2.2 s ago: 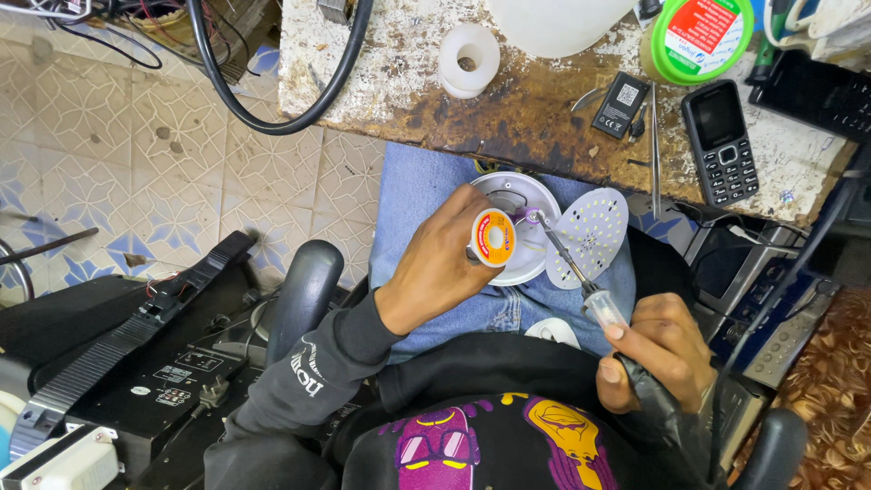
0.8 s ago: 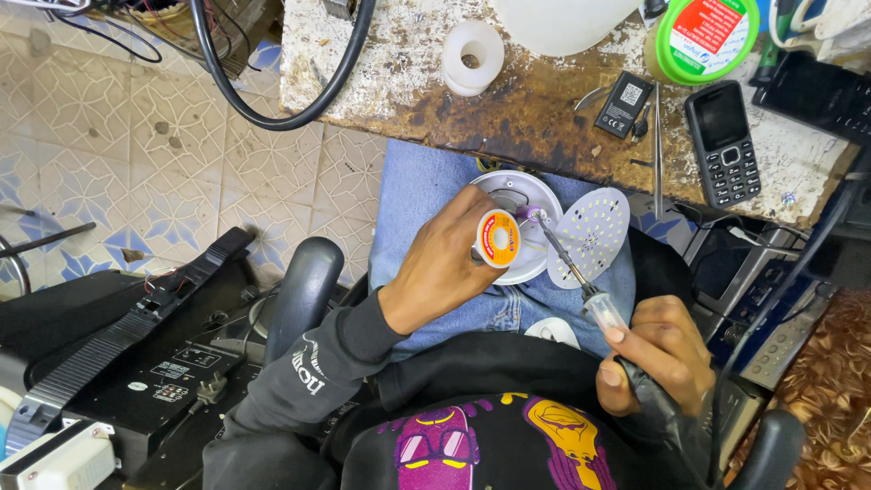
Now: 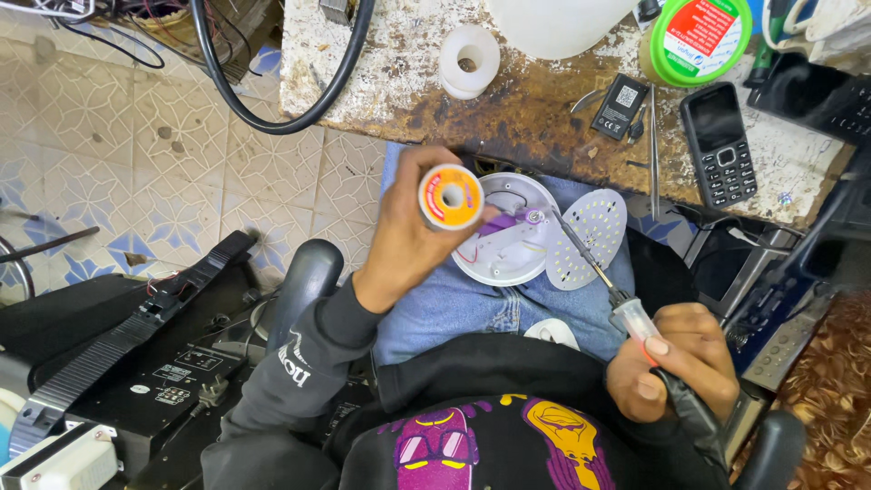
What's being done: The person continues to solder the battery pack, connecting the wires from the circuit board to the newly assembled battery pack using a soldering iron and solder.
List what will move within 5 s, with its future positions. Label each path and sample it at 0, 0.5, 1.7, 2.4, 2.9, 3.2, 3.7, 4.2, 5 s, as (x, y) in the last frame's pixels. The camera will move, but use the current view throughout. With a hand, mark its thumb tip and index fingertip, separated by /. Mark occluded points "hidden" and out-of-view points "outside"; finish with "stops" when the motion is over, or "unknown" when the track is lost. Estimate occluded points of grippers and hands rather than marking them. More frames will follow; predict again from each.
solder spool with orange label: (450, 197) (407, 88) stops
soldering iron: (637, 324) (653, 325) (584, 215) (564, 232) (598, 250) (594, 247) (559, 234) (547, 231) (536, 231)
purple battery pack: (501, 222) (501, 222) (497, 222) (502, 227) (503, 232) (517, 253) (480, 241) (470, 233) (478, 235)
left hand: (496, 221)/(457, 178) (449, 103)/(417, 55) (483, 241)/(474, 205) (486, 242)/(479, 217) (488, 244)/(484, 224) (524, 269)/(530, 230) (503, 249)/(497, 228) (487, 248)/(474, 211) (493, 246)/(479, 230)
right hand: (657, 392)/(655, 360) (669, 402)/(682, 369) (522, 251)/(537, 247) (521, 265)/(521, 254) (537, 280)/(554, 277) (534, 279)/(550, 276) (516, 264)/(518, 261) (511, 278)/(510, 261) (503, 264)/(499, 255)

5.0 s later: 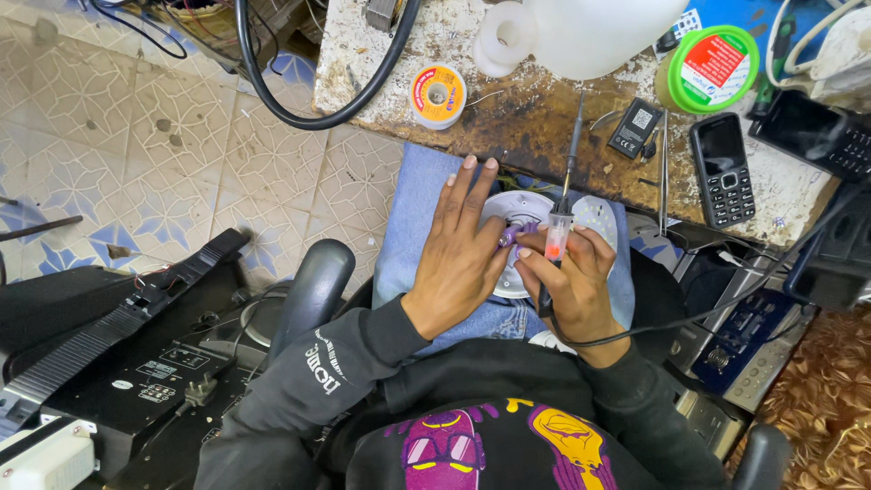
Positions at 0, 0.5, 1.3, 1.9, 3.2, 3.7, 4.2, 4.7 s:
soldering iron: (558, 237) (591, 242) (601, 244) (602, 247) (627, 241) (621, 239) (630, 249) (648, 266)
purple battery pack: (519, 233) (525, 250) (530, 257) (530, 261) (535, 260) (540, 261) stops
left hand: (513, 251)/(501, 234) (522, 270)/(523, 251) (526, 272)/(545, 237) (531, 276)/(547, 232) (540, 274)/(554, 247) (541, 273)/(556, 251) (550, 274)/(561, 251) (552, 271)/(566, 252)
right hand: (522, 268)/(523, 258) (529, 273)/(547, 268) (540, 273)/(559, 269) (537, 276)/(560, 272) (552, 271)/(582, 264) (554, 268)/(578, 259) (569, 275)/(586, 267) (589, 329)/(612, 284)

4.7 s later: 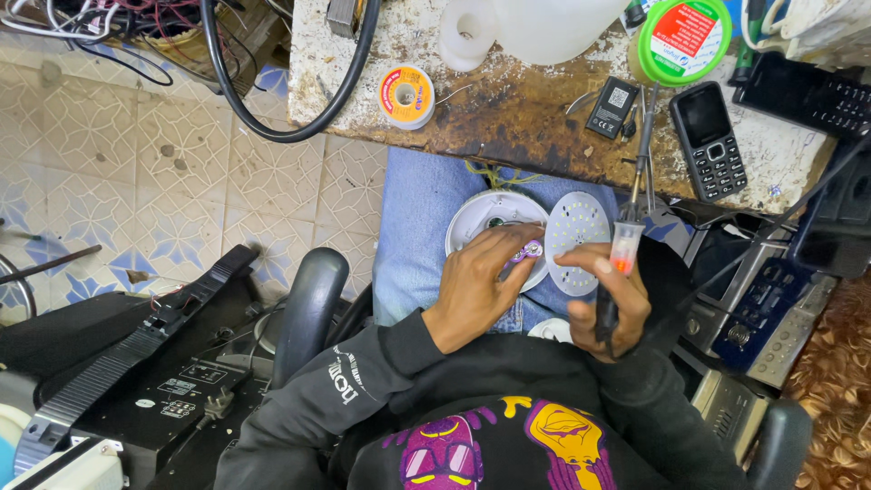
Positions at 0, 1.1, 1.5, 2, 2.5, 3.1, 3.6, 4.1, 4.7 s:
soldering iron: (625, 248) (615, 353) (612, 352) (609, 349) (618, 350) (622, 348) stops
right hand: (571, 316)/(591, 269) (616, 374)/(624, 383) (606, 377)/(616, 386) (608, 377)/(615, 376) (626, 375)/(625, 378) (635, 380)/(637, 373) (629, 373)/(628, 372) (640, 377)/(642, 372) (638, 372)/(637, 365)

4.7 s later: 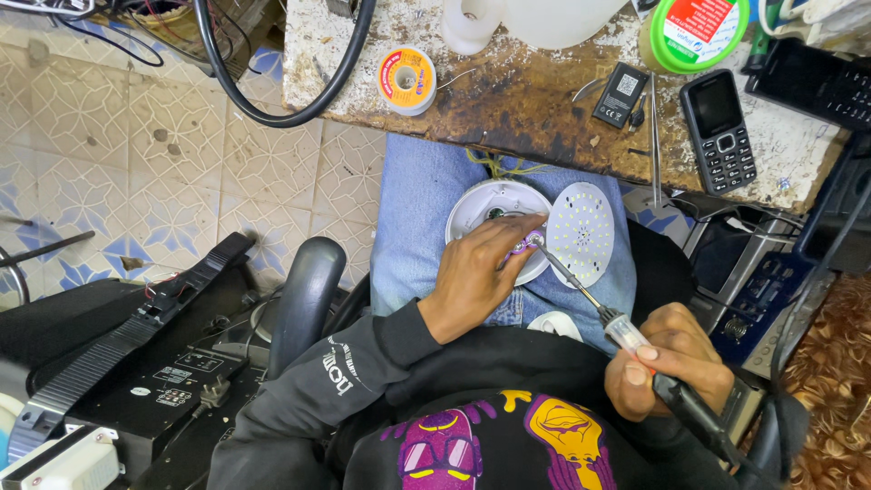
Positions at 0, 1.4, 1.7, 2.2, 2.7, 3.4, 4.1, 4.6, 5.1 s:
soldering iron: (629, 338) (635, 331) (636, 332) (636, 328) (636, 331) (650, 333) (659, 331) stops
right hand: (644, 367)/(643, 360) (652, 360)/(650, 357) (652, 361)/(652, 355) (650, 359)/(652, 353) (652, 361)/(656, 354) (677, 370)/(678, 360) (687, 368)/(691, 356) (683, 367)/(684, 356) (689, 372)/(695, 360)

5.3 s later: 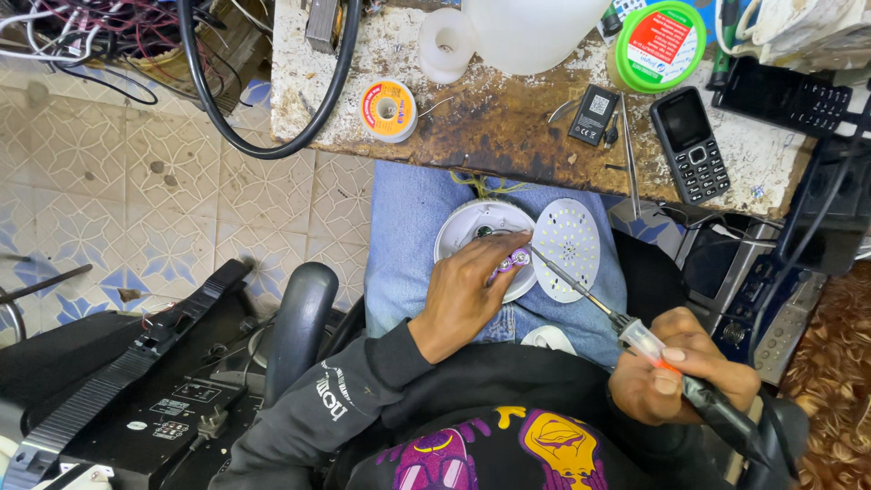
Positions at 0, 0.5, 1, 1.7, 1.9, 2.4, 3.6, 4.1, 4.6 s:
soldering iron: (645, 343) (646, 340) (646, 340) (648, 341) (649, 341) (664, 347) hidden hidden hidden
purple battery pack: (513, 260) (512, 261) (512, 260) (513, 260) (513, 258) (504, 263) (486, 269) (484, 246) (478, 240)
left hand: (518, 272)/(529, 244) (519, 272)/(530, 245) (519, 272)/(529, 245) (519, 272)/(529, 244) (518, 270)/(526, 243) (520, 275)/(508, 262) (496, 287)/(489, 275) (497, 264)/(491, 240) (493, 263)/(495, 238)
right hand: (675, 381)/(676, 365) (677, 379)/(674, 362) (679, 380)/(677, 364) (680, 381)/(678, 365) (683, 381)/(681, 366) (702, 394)/(702, 374) unknown

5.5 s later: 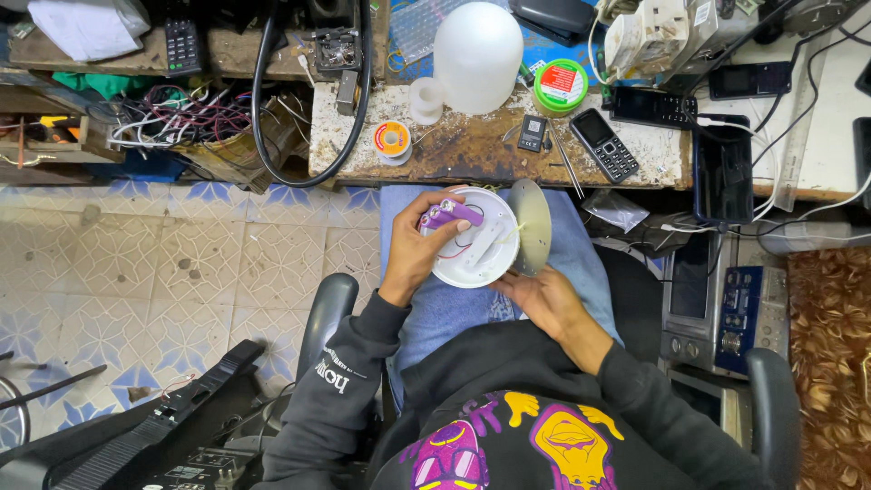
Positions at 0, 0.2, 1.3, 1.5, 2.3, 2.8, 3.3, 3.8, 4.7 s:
round LED board: (531, 227) (539, 227) (538, 232) (537, 230) (538, 233) (539, 235) (506, 220) stops
left hand: (470, 231)/(463, 206) (476, 231)/(469, 206) (483, 230)/(475, 207) (482, 230)/(474, 206) (482, 229)/(474, 207) (481, 230)/(473, 206) (461, 222)/(450, 198) (459, 218)/(448, 193) (462, 214)/(450, 190)
right hand: (519, 274)/(507, 253) (511, 256)/(494, 237) (511, 245)/(501, 233) (510, 244)/(500, 233) (512, 241)/(505, 235) (510, 238)/(505, 236) (515, 245)/(512, 247) (521, 241)/(513, 235) (521, 246)/(529, 240)

